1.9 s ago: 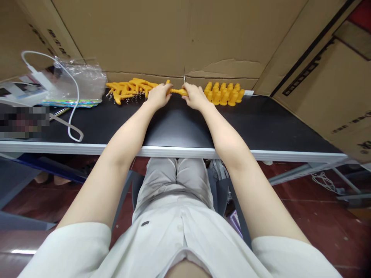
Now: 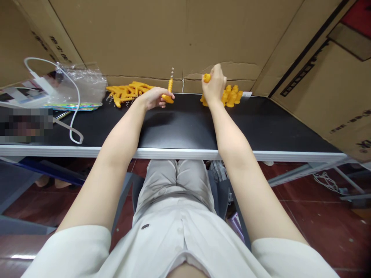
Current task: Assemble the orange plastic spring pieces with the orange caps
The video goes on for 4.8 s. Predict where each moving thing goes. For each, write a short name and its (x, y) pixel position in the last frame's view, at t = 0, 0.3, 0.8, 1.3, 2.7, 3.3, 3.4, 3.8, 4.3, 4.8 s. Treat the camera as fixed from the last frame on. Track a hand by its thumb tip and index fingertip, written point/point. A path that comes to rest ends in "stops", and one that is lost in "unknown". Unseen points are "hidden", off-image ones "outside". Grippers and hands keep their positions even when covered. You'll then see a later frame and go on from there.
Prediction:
orange T-handle corkscrew: (170, 90) (144, 80) (136, 94) (136, 92) (153, 85) (163, 95) (163, 96) (167, 94) stops
orange plastic cap: (207, 78) (239, 79) (240, 95) (239, 95) (235, 72) (186, 97) (186, 96) (185, 94) (182, 96) (182, 96)
left hand: (171, 96)/(170, 98) (151, 86)/(151, 82) (156, 97)/(148, 99) (158, 92)/(144, 90) (154, 88)/(153, 83) (160, 100)/(161, 92) (160, 101)/(161, 93) (166, 99)/(165, 92) (164, 101)/(166, 92) (165, 100)/(166, 96)
right hand: (206, 74)/(204, 75) (237, 70)/(227, 79) (243, 101)/(244, 97) (241, 99)/(244, 97) (229, 78)/(234, 64) (189, 101)/(181, 95) (187, 102)/(181, 96) (185, 100)/(182, 91) (181, 103)/(187, 95) (177, 92)/(187, 95)

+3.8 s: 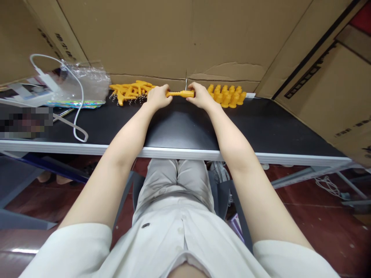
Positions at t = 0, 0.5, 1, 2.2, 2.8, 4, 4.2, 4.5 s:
right hand: (188, 100)/(185, 90) (184, 103)/(190, 94) (181, 91)/(191, 95) (188, 81)/(192, 97) (187, 86)/(192, 97) (188, 76)/(188, 96) (186, 84)/(188, 94) (188, 96)/(192, 90)

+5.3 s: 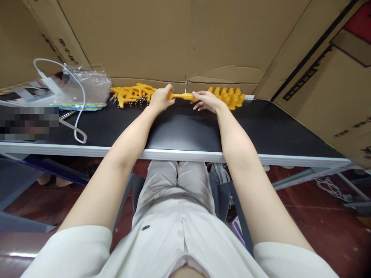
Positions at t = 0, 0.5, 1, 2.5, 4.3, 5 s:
orange T-handle corkscrew: (174, 96) (175, 94) (176, 96) (200, 96) stops
orange plastic cap: (189, 97) (190, 95) (191, 96) (205, 100) hidden hidden
orange plastic cap: hidden hidden hidden hidden (208, 103) (195, 107)
left hand: (171, 101)/(172, 92) (172, 99)/(174, 90) (173, 101)/(175, 91) (171, 105)/(174, 96) (157, 95)/(159, 91) (136, 94)/(137, 91)
right hand: (185, 92)/(192, 97) (186, 85)/(192, 98) (190, 86)/(193, 99) (197, 103)/(197, 102) (208, 104)/(205, 98) (191, 105)/(192, 99)

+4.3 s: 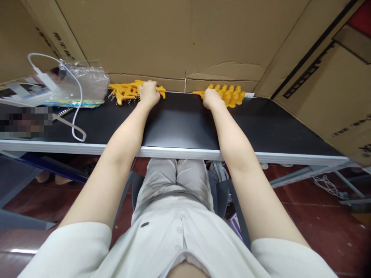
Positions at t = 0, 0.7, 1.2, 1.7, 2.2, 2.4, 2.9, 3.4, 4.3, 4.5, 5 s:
orange T-handle corkscrew: hidden (133, 90) (141, 77) (173, 103) (172, 102) (174, 102) (172, 101) (173, 101) (175, 95) (174, 97) (172, 98)
orange plastic cap: (208, 100) (194, 105) (195, 105) (192, 100) (193, 102) (191, 101) (193, 100) (194, 98) (188, 97) stops
left hand: (156, 92)/(158, 88) (134, 91)/(136, 88) (139, 73)/(141, 68) (170, 105)/(173, 104) (168, 104)/(172, 104) (170, 104)/(174, 103) (167, 102)/(171, 102) (169, 102)/(171, 102) (171, 98)/(174, 93) (171, 100)/(172, 95) (169, 102)/(170, 96)
right hand: (208, 102)/(204, 96) (190, 103)/(192, 96) (191, 107)/(196, 95) (189, 110)/(192, 100) (199, 105)/(195, 100) (196, 105)/(193, 100) (198, 105)/(194, 99) (200, 102)/(196, 96) (188, 103)/(185, 97) (188, 103)/(184, 97) (186, 100)/(192, 99)

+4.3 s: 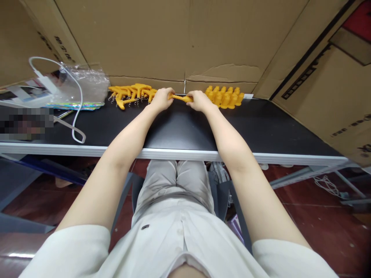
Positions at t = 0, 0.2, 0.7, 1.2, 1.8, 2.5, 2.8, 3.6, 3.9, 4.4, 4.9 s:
right hand: (188, 104)/(185, 98) (187, 105)/(184, 98) (186, 101)/(191, 100) (187, 98)/(191, 100) (187, 92)/(189, 100) (187, 82)/(192, 98) (187, 79)/(189, 99) (186, 95)/(190, 98) (189, 94)/(192, 99) (189, 89)/(193, 99) (188, 88)/(193, 98)

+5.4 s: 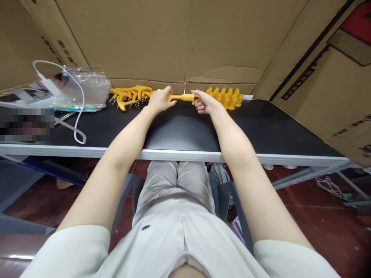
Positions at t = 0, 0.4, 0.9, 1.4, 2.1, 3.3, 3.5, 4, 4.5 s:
orange T-handle corkscrew: (173, 97) (173, 97) (174, 95) (194, 83) (194, 95) stops
orange plastic cap: (188, 97) (188, 97) (189, 96) (202, 90) (198, 102) (198, 101) (198, 101) (198, 101) hidden
orange plastic cap: hidden hidden hidden hidden hidden (214, 96) (213, 96) (211, 89) (184, 104)
left hand: (174, 103)/(172, 93) (174, 103)/(172, 93) (173, 102)/(174, 88) (173, 101)/(176, 88) (174, 102)/(177, 94) (173, 103)/(176, 96) (167, 100)/(171, 96) (159, 105)/(158, 105) (161, 101)/(161, 96)
right hand: (188, 90)/(193, 100) (188, 89)/(193, 100) (190, 87)/(192, 96) (195, 92)/(198, 88) (195, 105)/(195, 98) (211, 97)/(207, 92) (213, 96)/(208, 94) (213, 91)/(211, 86) (186, 102)/(183, 98)

